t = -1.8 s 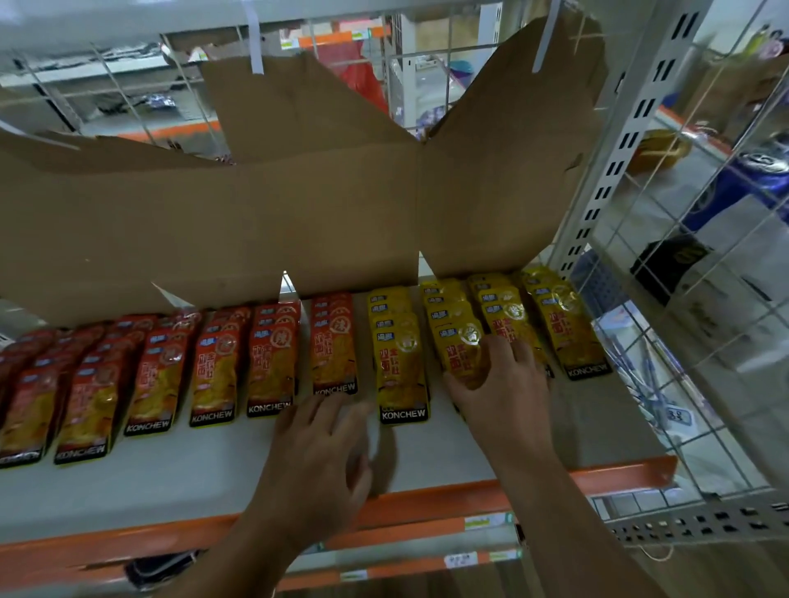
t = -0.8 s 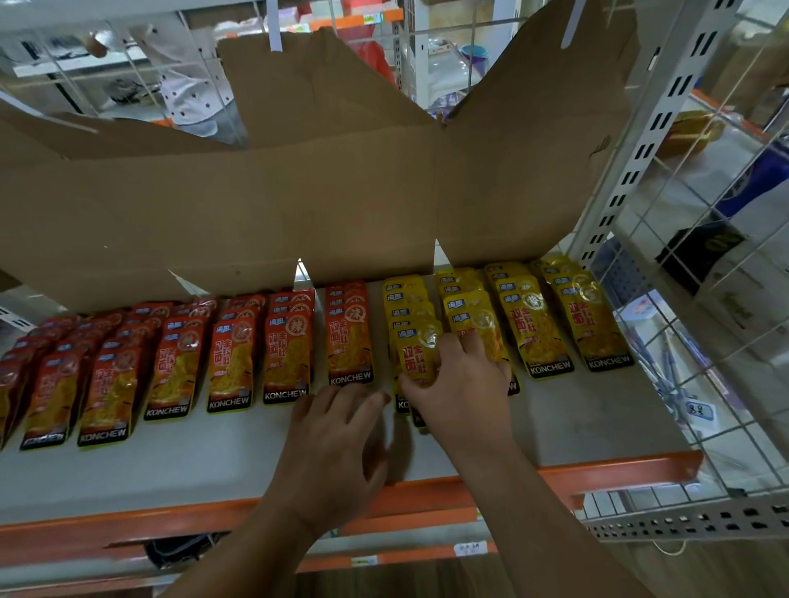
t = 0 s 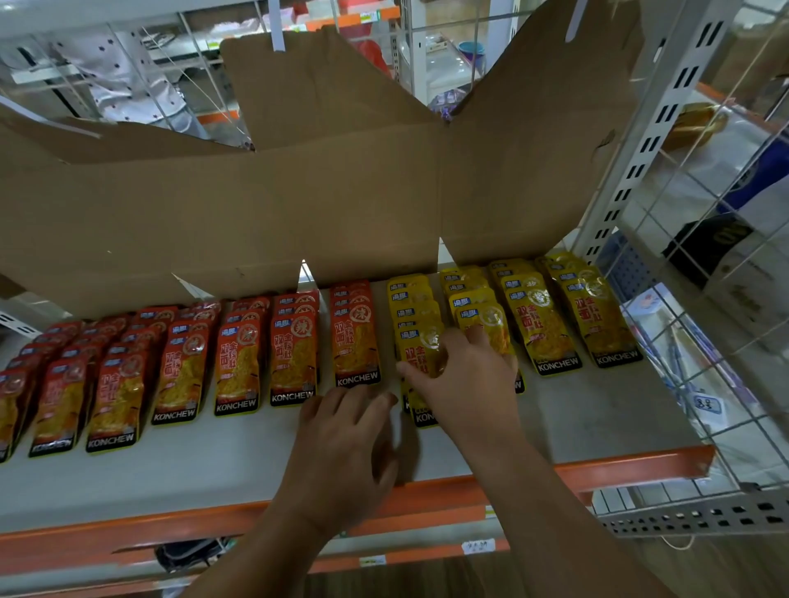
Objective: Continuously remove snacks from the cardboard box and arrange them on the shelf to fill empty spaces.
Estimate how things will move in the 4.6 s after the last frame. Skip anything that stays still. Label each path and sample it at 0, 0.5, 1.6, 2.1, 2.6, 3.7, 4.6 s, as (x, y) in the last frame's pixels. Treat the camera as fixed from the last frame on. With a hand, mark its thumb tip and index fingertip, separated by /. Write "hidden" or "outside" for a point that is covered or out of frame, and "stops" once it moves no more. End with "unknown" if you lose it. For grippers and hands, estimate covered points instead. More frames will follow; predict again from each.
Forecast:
left hand: (389, 461)/(387, 404) (387, 456)/(392, 409) (388, 449)/(388, 403) (244, 531)/(230, 457) unknown
right hand: (401, 361)/(440, 350) (468, 366)/(501, 346) (462, 384)/(487, 369) (335, 484)/(367, 427) outside unknown

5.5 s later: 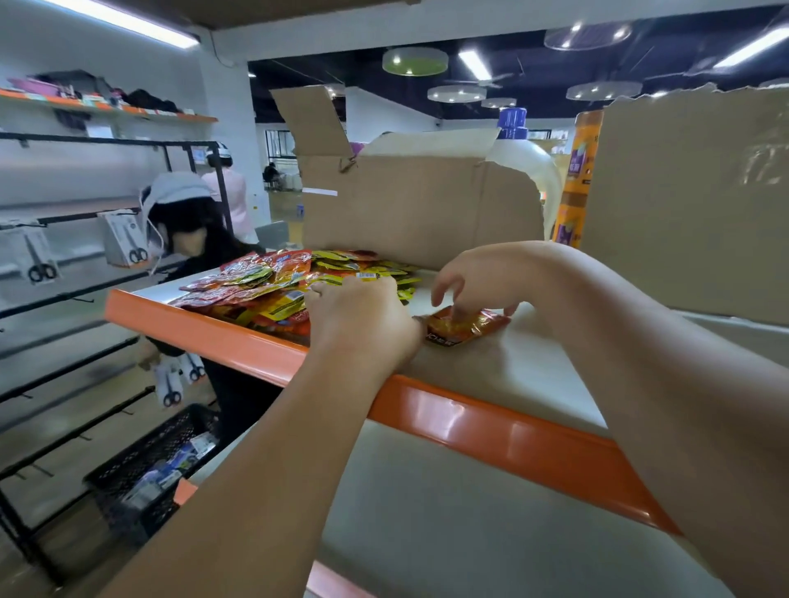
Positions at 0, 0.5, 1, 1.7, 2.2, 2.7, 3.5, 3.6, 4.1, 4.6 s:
red snack packet: (466, 325) (478, 331) (514, 328) (513, 324) (526, 324) outside hidden outside outside outside
red snack packet: hidden hidden hidden (431, 311) (456, 312) outside outside outside outside outside
left hand: (411, 318)/(384, 300) (438, 324)/(420, 297) (451, 309)/(433, 318) (449, 312)/(412, 306) (463, 326)/(447, 308) outside outside outside outside outside
right hand: (452, 314)/(431, 305) (471, 307)/(450, 321) (484, 336)/(482, 311) (490, 332)/(495, 306) (493, 331)/(499, 311) outside unknown

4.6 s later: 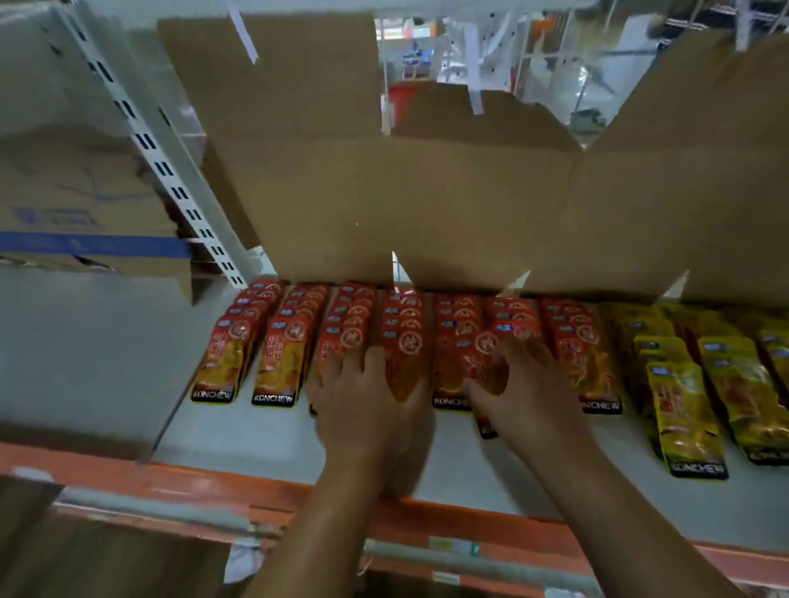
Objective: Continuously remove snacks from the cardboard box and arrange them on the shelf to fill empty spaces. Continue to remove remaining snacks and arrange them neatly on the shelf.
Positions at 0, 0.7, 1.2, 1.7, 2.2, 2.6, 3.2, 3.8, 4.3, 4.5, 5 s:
red snack packet: (482, 375) (486, 377) (478, 377) (457, 366) (452, 367) (449, 369) hidden hidden hidden hidden hidden
left hand: (422, 378)/(382, 359) (423, 374)/(383, 359) (403, 416)/(385, 387) (399, 436)/(394, 408) (398, 439)/(394, 410) (397, 435)/(391, 408) (368, 425)/(346, 384) unknown
right hand: (461, 379)/(484, 344) (465, 384)/(497, 367) (456, 378)/(485, 355) (433, 367)/(473, 354) (429, 367)/(469, 354) (442, 373)/(469, 361) (395, 395)/(403, 372) unknown

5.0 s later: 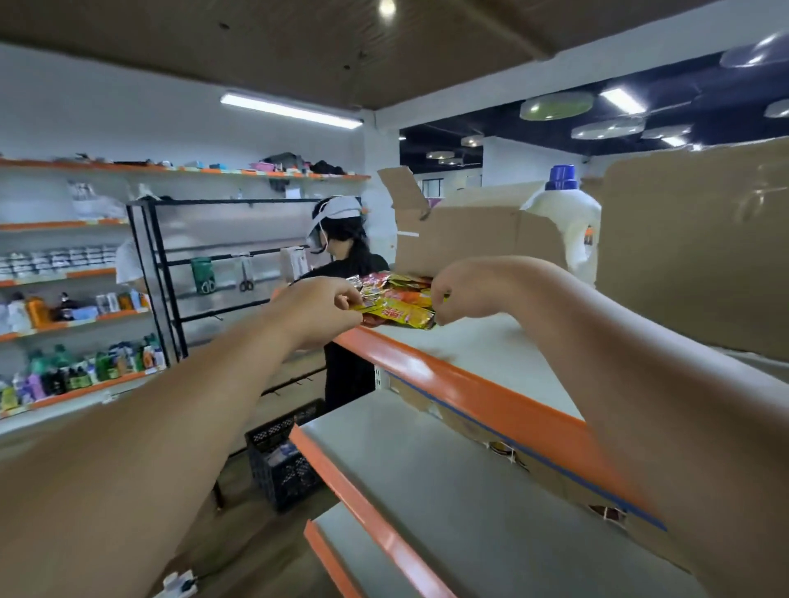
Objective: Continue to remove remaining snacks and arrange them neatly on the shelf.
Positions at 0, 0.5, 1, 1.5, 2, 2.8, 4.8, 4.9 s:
yellow snack packet: hidden (416, 322) (478, 311) (516, 313) (510, 331) (541, 345) hidden hidden
red snack packet: hidden hidden (411, 305) (438, 332) (434, 328) (467, 324) hidden hidden
left hand: (361, 315)/(367, 302) (348, 294)/(357, 294) (416, 284)/(424, 297) (455, 302)/(452, 304) (451, 323)/(461, 311) (485, 329)/(501, 312) unknown
right hand: (437, 317)/(443, 314) (390, 325)/(403, 305) (466, 318)/(479, 307) (512, 292)/(521, 302) (488, 330)/(511, 320) (539, 346)/(554, 341) unknown

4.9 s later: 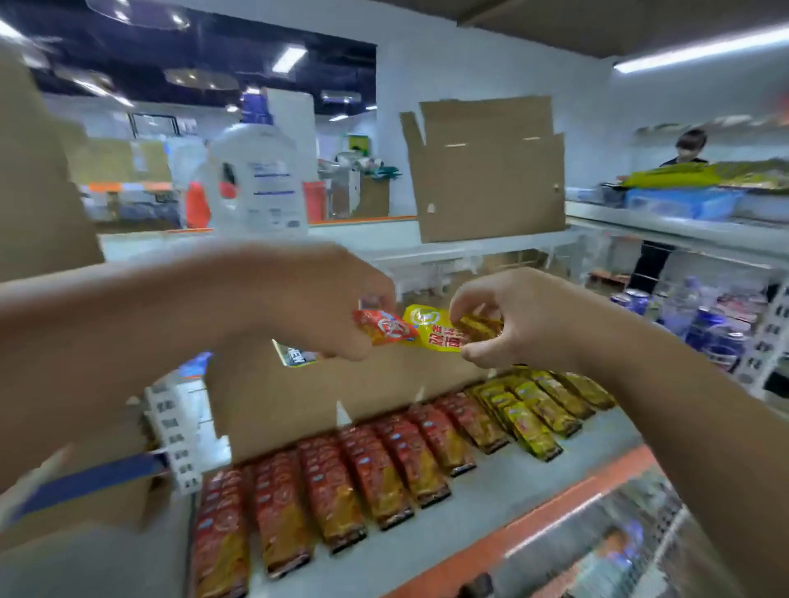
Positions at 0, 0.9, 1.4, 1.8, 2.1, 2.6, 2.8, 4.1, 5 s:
yellow snack packet: (449, 329) (610, 386) (586, 392) (577, 386) (572, 388) (570, 390) (571, 391) (580, 393) (580, 393)
red snack packet: (372, 327) (550, 394) (534, 415) (531, 422) (531, 424) (530, 426) (531, 426) (459, 437) (458, 435)
left hand: (357, 348)/(386, 320) (558, 410)/(550, 387) (546, 426)/(525, 405) (547, 434)/(522, 416) (547, 437)/(520, 422) (545, 438)/(522, 424) (545, 436)/(521, 423) (470, 437)/(451, 443) (473, 440)/(449, 439)
right hand: (458, 357)/(447, 326) (610, 408)/(607, 388) (583, 404)/(582, 389) (572, 399)/(578, 395) (569, 401)/(575, 399) (568, 405)/(576, 402) (569, 406)/(575, 403) (490, 407)/(486, 402) (500, 402)/(498, 401)

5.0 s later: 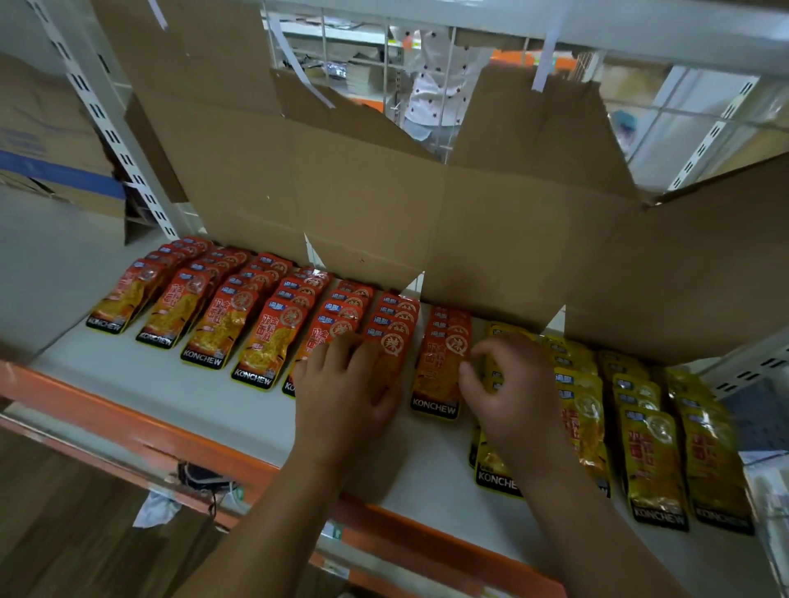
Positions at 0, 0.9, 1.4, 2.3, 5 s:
right hand: (462, 363)/(467, 362) outside unknown

